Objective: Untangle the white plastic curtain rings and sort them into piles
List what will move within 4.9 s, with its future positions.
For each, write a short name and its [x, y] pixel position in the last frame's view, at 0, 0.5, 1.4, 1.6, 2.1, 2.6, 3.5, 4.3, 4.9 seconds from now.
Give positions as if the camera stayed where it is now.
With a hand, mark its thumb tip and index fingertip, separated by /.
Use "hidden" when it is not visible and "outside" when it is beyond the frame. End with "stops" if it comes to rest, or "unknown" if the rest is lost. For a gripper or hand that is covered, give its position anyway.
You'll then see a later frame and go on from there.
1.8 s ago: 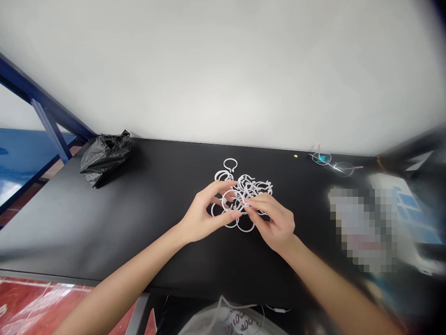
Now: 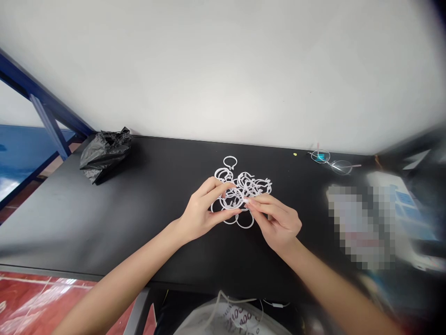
white plastic curtain ring: [233, 197] [198, 165] [175, 166] stops
white plastic curtain ring: hidden hidden [217, 190] [216, 189] [211, 192] [224, 190] [213, 180] [228, 202] [232, 200]
left hand: [240, 210]/[239, 187] [206, 174]/[203, 159] [202, 180]/[209, 173] [208, 196]/[218, 194] [215, 199]/[210, 198] [223, 197]/[235, 196] [224, 189]/[220, 177] [240, 217]/[236, 192] [238, 212]/[237, 185]
right hand: [251, 206]/[246, 206] [252, 197]/[248, 192] [260, 195]/[257, 192] [259, 195]/[255, 194] [260, 195]/[257, 194] [261, 195]/[256, 194] [255, 190]/[248, 185] [248, 208]/[242, 207] [251, 206]/[247, 206]

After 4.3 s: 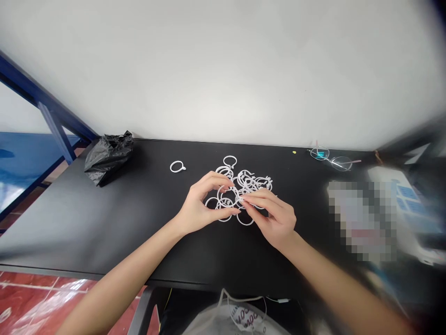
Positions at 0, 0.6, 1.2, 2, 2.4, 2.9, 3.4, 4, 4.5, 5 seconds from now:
white plastic curtain ring: [227, 196] [231, 194] [229, 197] [189, 165] [184, 179] stops
white plastic curtain ring: [213, 206] [213, 206] [213, 206] [213, 206] [213, 206] [212, 206] [223, 202] [231, 198] [227, 194] [222, 195]
white plastic curtain ring: hidden hidden hidden hidden hidden [225, 206] [229, 206] [236, 199] [242, 194] [255, 191]
left hand: [240, 212]/[236, 188] [238, 208]/[236, 181] [238, 210]/[236, 186] [195, 171]/[192, 160] [188, 183]/[184, 175] [213, 200]/[212, 199] [224, 202]/[218, 203] [231, 193]/[230, 199] [226, 187]/[223, 195] [223, 183]/[224, 194]
right hand: [247, 203]/[242, 201] [251, 202]/[246, 200] [252, 203]/[246, 204] [255, 195]/[250, 190] [257, 196]/[250, 193] [256, 197]/[250, 194] [257, 197]/[249, 194] [237, 210]/[244, 183] [243, 201]/[248, 182] [260, 186]/[258, 185]

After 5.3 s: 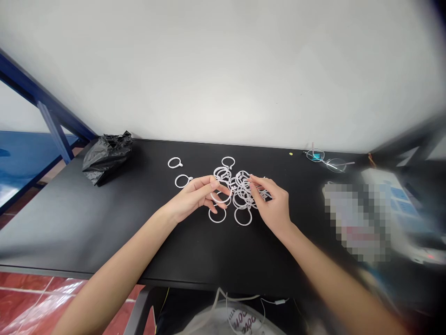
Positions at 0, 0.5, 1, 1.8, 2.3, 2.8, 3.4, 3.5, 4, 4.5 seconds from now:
white plastic curtain ring: [221, 195] [225, 199] [224, 201] [227, 195] [227, 196] [226, 197] [227, 193] [227, 193] [189, 169] [180, 169]
left hand: [221, 182]/[219, 193] [227, 189]/[220, 199] [228, 190]/[228, 194] [234, 205]/[232, 184] [234, 206]/[232, 184] [235, 209]/[230, 189] [234, 209]/[234, 177] [234, 208]/[235, 181] [193, 173]/[192, 164] [185, 172]/[187, 164]
right hand: [253, 186]/[248, 178] [240, 203]/[236, 190] [240, 202]/[235, 199] [246, 199]/[240, 199] [246, 201]/[241, 200] [245, 202]/[240, 199] [245, 200]/[240, 197] stops

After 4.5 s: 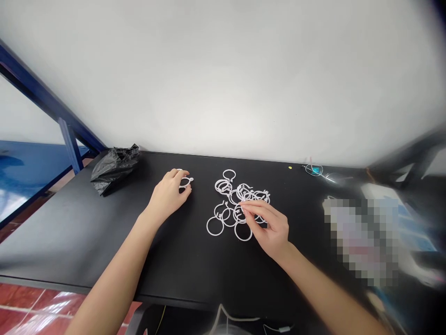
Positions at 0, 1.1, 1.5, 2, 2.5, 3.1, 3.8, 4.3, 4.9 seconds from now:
white plastic curtain ring: [229, 175] [230, 169] [234, 199] [233, 206] [229, 211] [229, 212] [230, 212] [230, 211] [189, 182]
left hand: [188, 185]/[190, 177] [228, 176]/[227, 177] [231, 214]/[232, 203] [235, 218]/[227, 201] [235, 219]/[235, 205] [233, 218]/[233, 205] [233, 217]/[233, 206] [233, 217]/[232, 205] [195, 183]/[191, 178]
right hand: [248, 212]/[241, 210] [256, 209]/[249, 207] [248, 212]/[248, 198] [248, 211]/[241, 207] [242, 216]/[236, 212] [243, 218]/[237, 210] [244, 218]/[237, 212] [244, 217]/[236, 211] [249, 211]/[239, 206]

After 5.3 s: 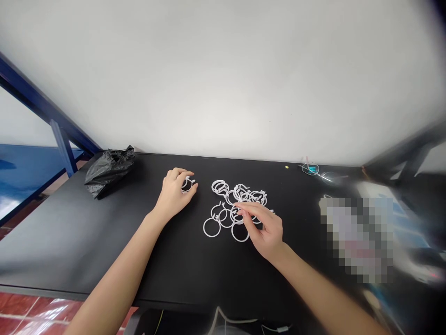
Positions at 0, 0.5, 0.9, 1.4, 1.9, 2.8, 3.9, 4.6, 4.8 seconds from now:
white plastic curtain ring: [218, 187] [218, 187] [219, 191] [223, 200] [223, 215] [222, 219] [222, 220] [188, 187] [187, 188]
left hand: [196, 184]/[194, 176] [216, 200]/[220, 195] [216, 198]/[220, 197] [226, 207]/[224, 206] [232, 222]/[229, 208] [229, 219]/[225, 216] [227, 219]/[224, 219] [202, 186]/[194, 187] [200, 188]/[194, 183]
right hand: [246, 213]/[236, 208] [246, 213]/[236, 208] [247, 213]/[236, 209] [246, 213]/[236, 208] [237, 218]/[231, 214] [233, 223]/[229, 226] [234, 222]/[231, 217] [238, 221]/[232, 222] [238, 224]/[232, 223]

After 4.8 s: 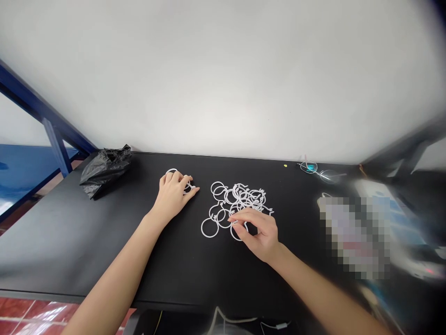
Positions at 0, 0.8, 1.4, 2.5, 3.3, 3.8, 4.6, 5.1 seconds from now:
white plastic curtain ring: [220, 193] [221, 193] [224, 194] [223, 215] [223, 218] [224, 219] [179, 177] [179, 181]
left hand: [198, 187]/[192, 182] [221, 208]/[223, 195] [220, 204]/[227, 187] [229, 221]/[231, 201] [229, 222]/[229, 210] [229, 223]/[229, 211] [187, 179]/[183, 170] [183, 179]/[186, 172]
right hand: [236, 223]/[230, 222] [237, 222]/[230, 223] [238, 213]/[235, 209] [236, 220]/[236, 219] [237, 222]/[235, 225] [238, 222]/[235, 227] [243, 217]/[241, 207] [248, 216]/[243, 211]

